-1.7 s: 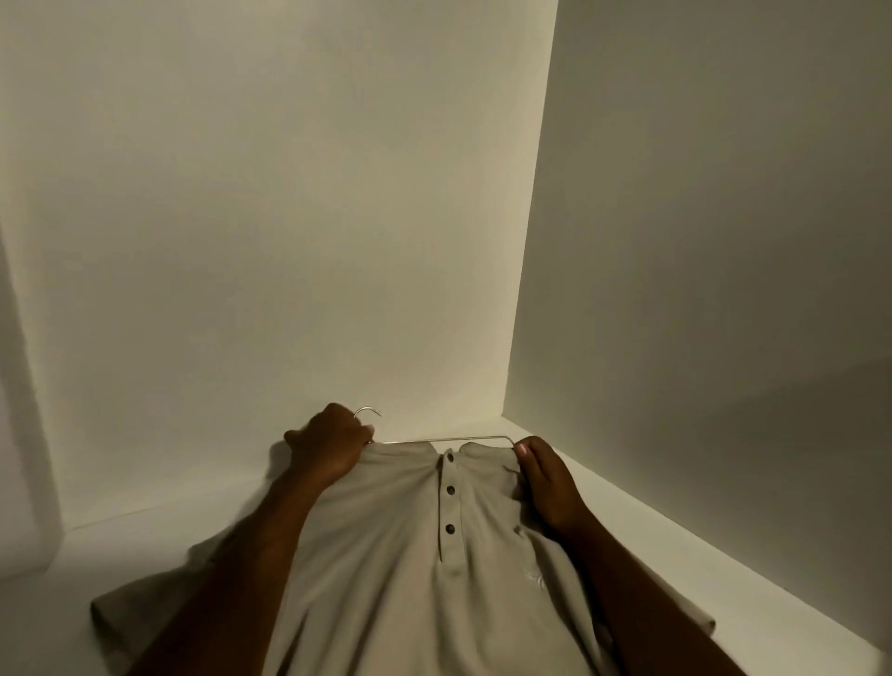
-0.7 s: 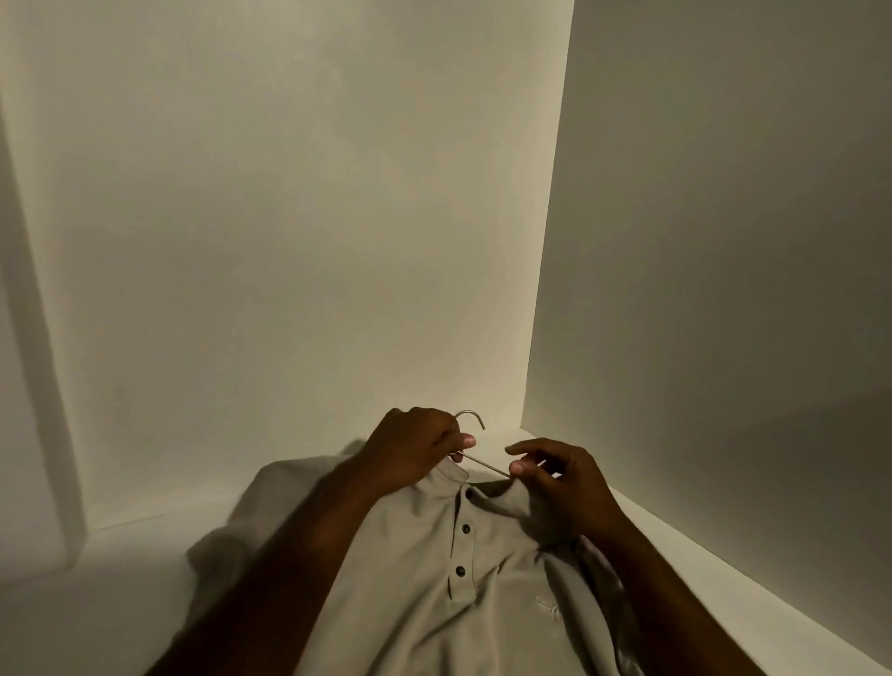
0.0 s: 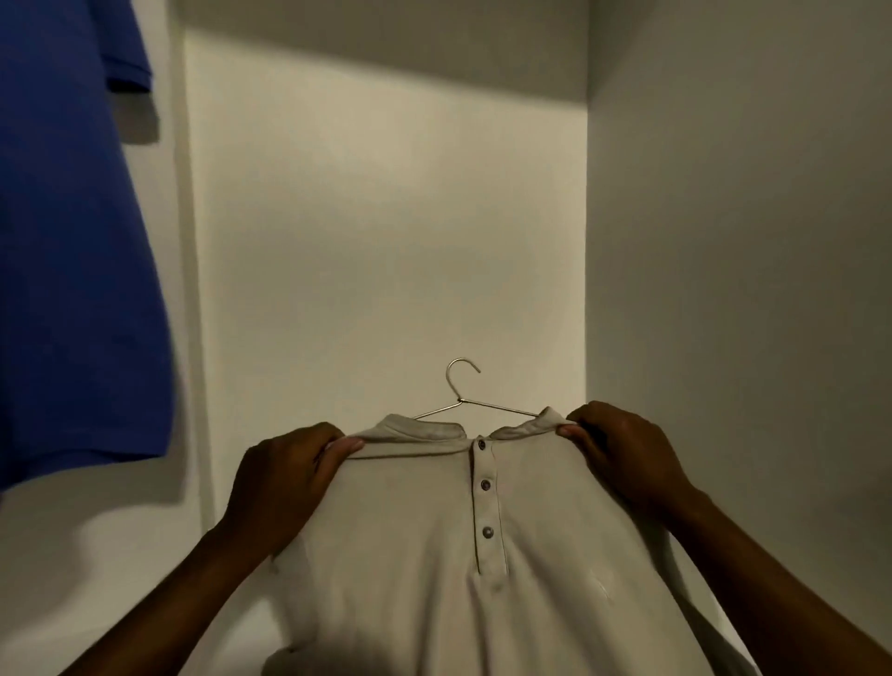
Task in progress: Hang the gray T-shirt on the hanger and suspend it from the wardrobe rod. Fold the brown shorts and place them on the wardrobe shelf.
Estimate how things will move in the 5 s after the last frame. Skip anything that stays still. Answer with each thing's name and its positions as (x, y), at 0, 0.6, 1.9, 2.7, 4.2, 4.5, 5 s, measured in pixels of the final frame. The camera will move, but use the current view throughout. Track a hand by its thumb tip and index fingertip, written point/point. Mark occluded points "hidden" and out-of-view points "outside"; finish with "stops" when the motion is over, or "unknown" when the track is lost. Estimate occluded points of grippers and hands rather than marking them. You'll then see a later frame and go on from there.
gray polo T-shirt: (481, 565) hidden outside hidden hidden hidden hidden
wire clothes hanger: (461, 400) outside outside outside hidden hidden hidden
left hand: (357, 439)/(343, 458) outside unknown
right hand: (566, 422)/(569, 433) (417, 159)/(431, 197) outside (99, 91)/(150, 59) unknown

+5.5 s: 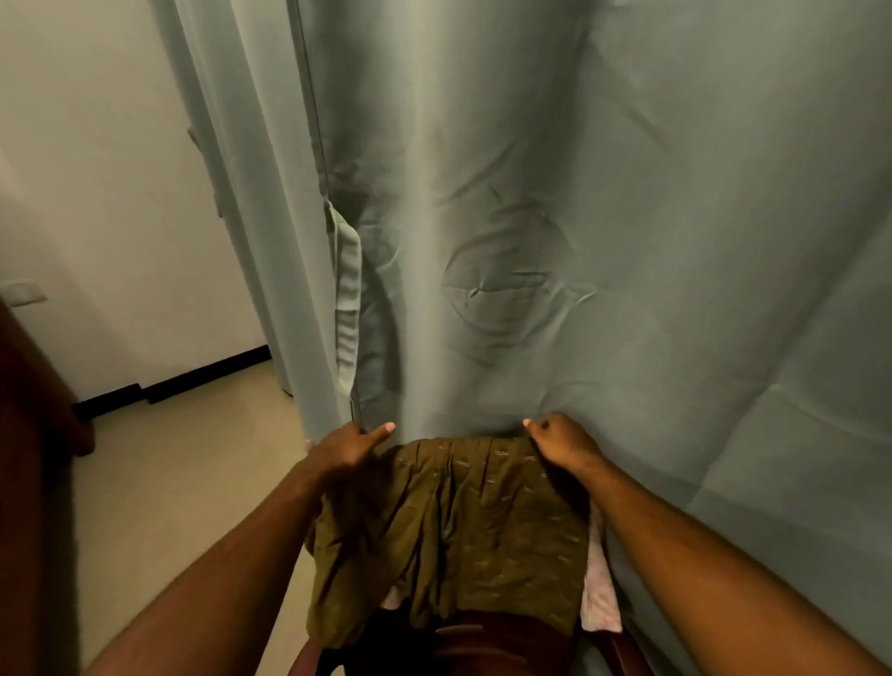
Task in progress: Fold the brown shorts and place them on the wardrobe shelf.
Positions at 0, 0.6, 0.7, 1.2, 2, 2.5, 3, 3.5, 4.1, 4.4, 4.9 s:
brown patterned shorts: (449, 530) (447, 510) (443, 518) (457, 613) hidden hidden hidden hidden hidden hidden hidden
left hand: (396, 424)/(377, 447) (375, 404)/(379, 401) (378, 412)/(378, 416) (407, 482)/(425, 464) unknown
right hand: (520, 423)/(528, 438) (543, 436)/(529, 426) (553, 446)/(537, 431) outside unknown

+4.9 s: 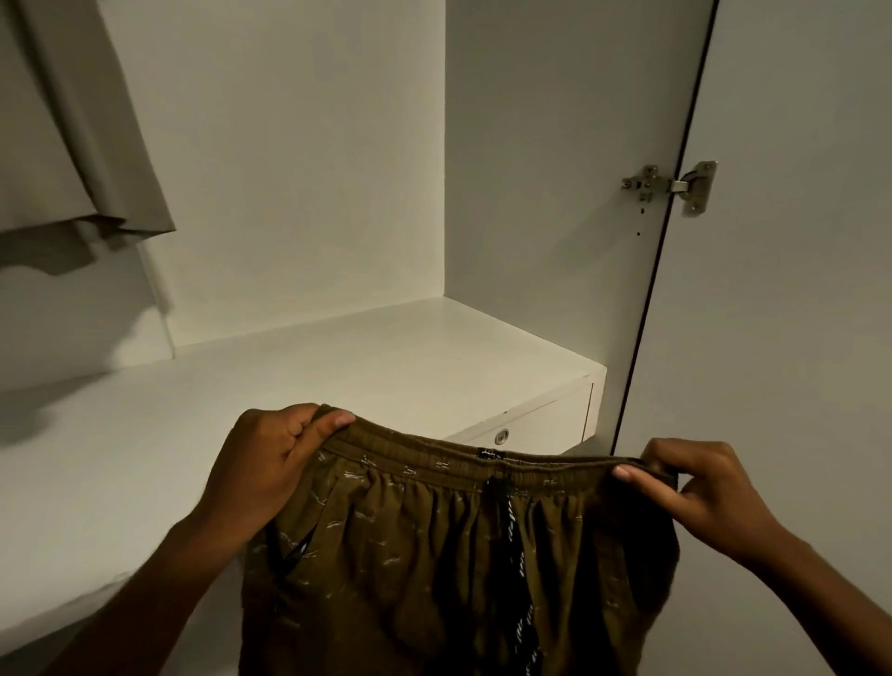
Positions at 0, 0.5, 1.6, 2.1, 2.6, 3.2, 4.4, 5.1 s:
brown patterned shorts: (460, 565) (434, 431) (424, 393) (413, 407) (432, 387) (452, 373) (400, 344) (399, 387)
left hand: (350, 412)/(360, 427) (383, 305)/(362, 297) (396, 316)/(400, 303) unknown
right hand: (623, 471)/(650, 493) (488, 312)/(499, 294) (471, 314)/(468, 315) (496, 334)/(485, 328) (522, 330)/(501, 333) (571, 378)/(545, 361) (555, 299)/(539, 291) (478, 336)/(491, 350)

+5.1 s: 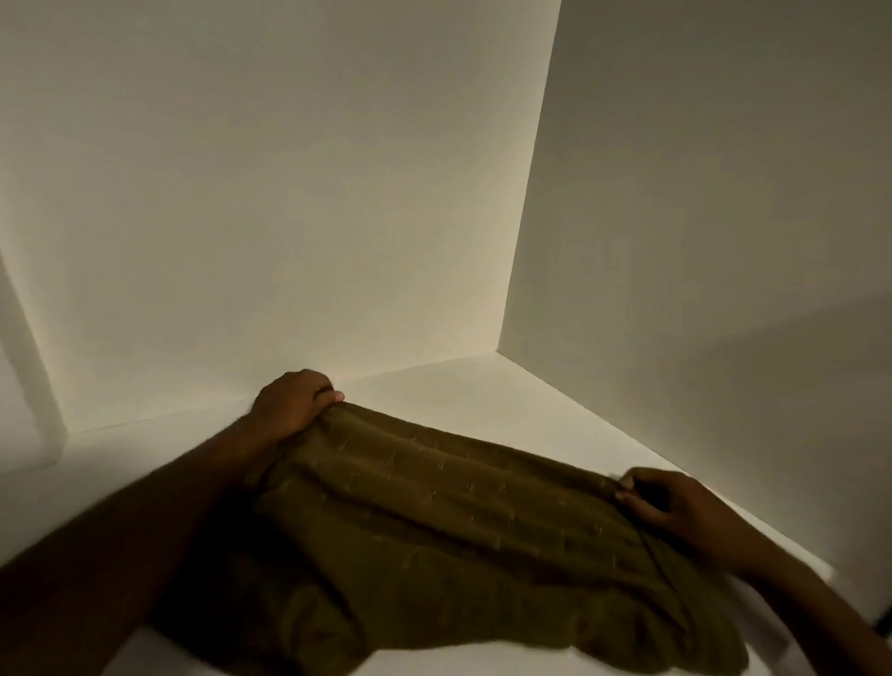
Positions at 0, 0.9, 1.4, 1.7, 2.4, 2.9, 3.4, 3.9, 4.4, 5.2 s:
brown patterned shorts: (446, 551) (469, 539) (475, 552) (476, 553) (538, 471) (548, 360) (516, 530) (511, 559) (493, 487) (490, 466)
left hand: (348, 391)/(336, 405) (469, 404)/(462, 384) (340, 415)/(326, 411) (359, 376)/(364, 376) (511, 293)/(497, 288) (544, 127)/(549, 88) (564, 406)/(545, 393) outside/(525, 638) (466, 483)/(460, 467) (414, 529)/(438, 474)
right hand: (618, 503)/(624, 514) (630, 651)/(629, 641) (634, 664)/(618, 650) (616, 671)/(619, 604) (724, 541)/(754, 513) (617, 504)/(643, 496) outside/(621, 594) outside/(612, 661) (554, 450)/(567, 446) (606, 574)/(589, 509)

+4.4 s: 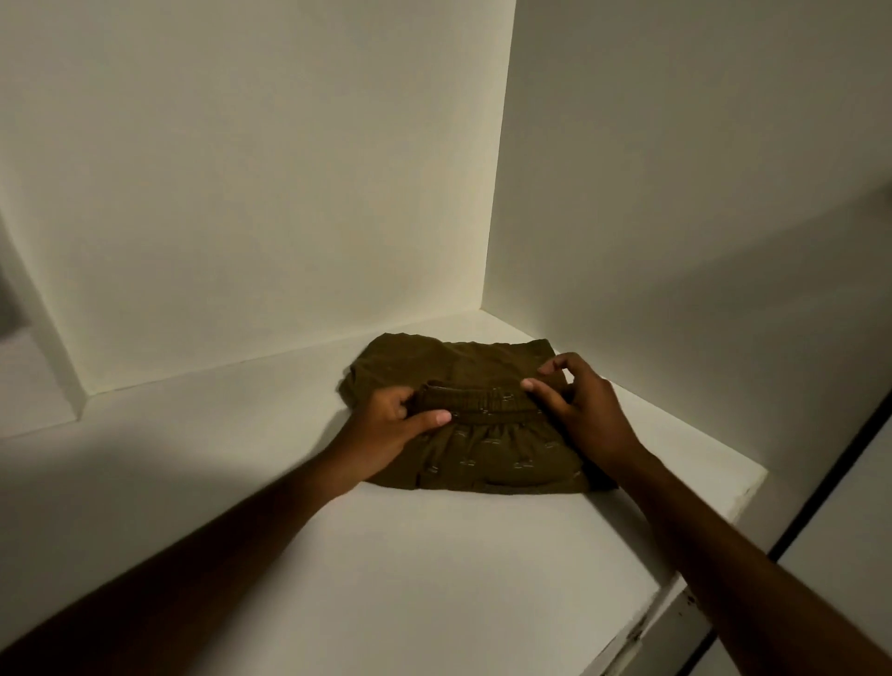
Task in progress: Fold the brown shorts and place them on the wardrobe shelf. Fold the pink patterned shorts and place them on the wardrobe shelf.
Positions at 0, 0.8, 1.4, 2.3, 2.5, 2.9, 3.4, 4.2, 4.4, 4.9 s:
brown patterned shorts: (471, 415) (466, 396) (470, 403) (445, 378) (438, 345) (433, 330) (444, 336) stops
left hand: (446, 412)/(441, 401) (402, 451)/(421, 405) (396, 356)/(374, 323) (462, 409)/(429, 368) (442, 368)/(407, 348) (404, 363)/(380, 339) (401, 371)/(362, 378) (428, 606)/(350, 561) outside unknown
right hand: (521, 379)/(535, 377) (563, 473)/(551, 426) (567, 351)/(565, 350) (482, 376)/(478, 343) (471, 335)/(465, 315) (468, 322)/(466, 302) (489, 355)/(508, 308) (507, 523)/(497, 473) outside unknown

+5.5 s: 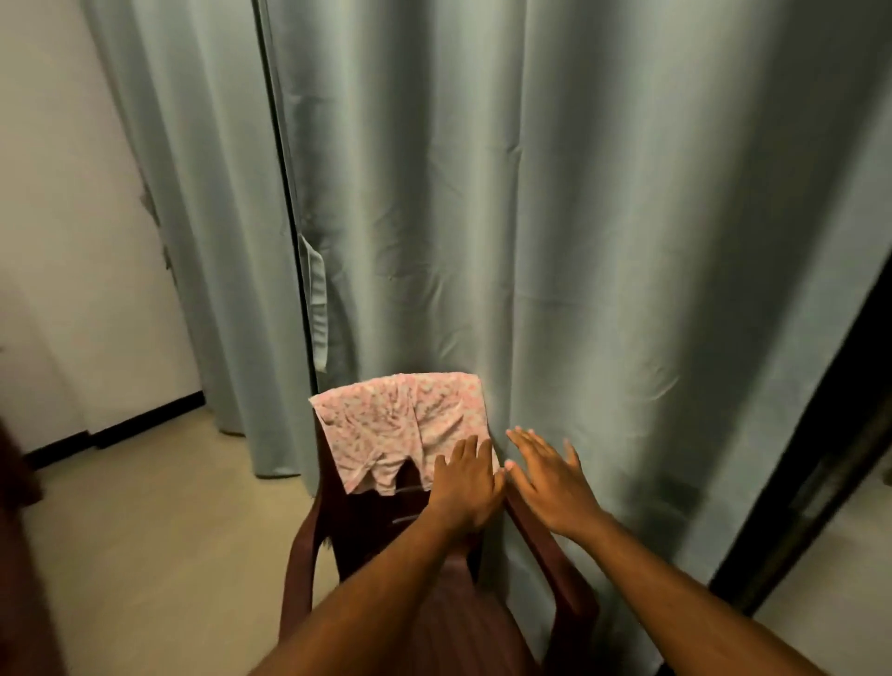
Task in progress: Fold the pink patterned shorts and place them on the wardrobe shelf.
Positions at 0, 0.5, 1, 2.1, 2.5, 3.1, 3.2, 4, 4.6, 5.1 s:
pink patterned shorts: (401, 425) (401, 425) (398, 461) (413, 411) (509, 394) outside outside hidden hidden hidden
left hand: (504, 465)/(485, 439) (402, 410)/(384, 406) (339, 381)/(330, 397) (353, 327)/(359, 317) (447, 318)/(440, 309) outside outside unknown
right hand: (505, 459)/(509, 429) (433, 411)/(442, 399) (444, 357)/(453, 372) (481, 354)/(493, 342) (599, 394)/(617, 382) outside outside unknown

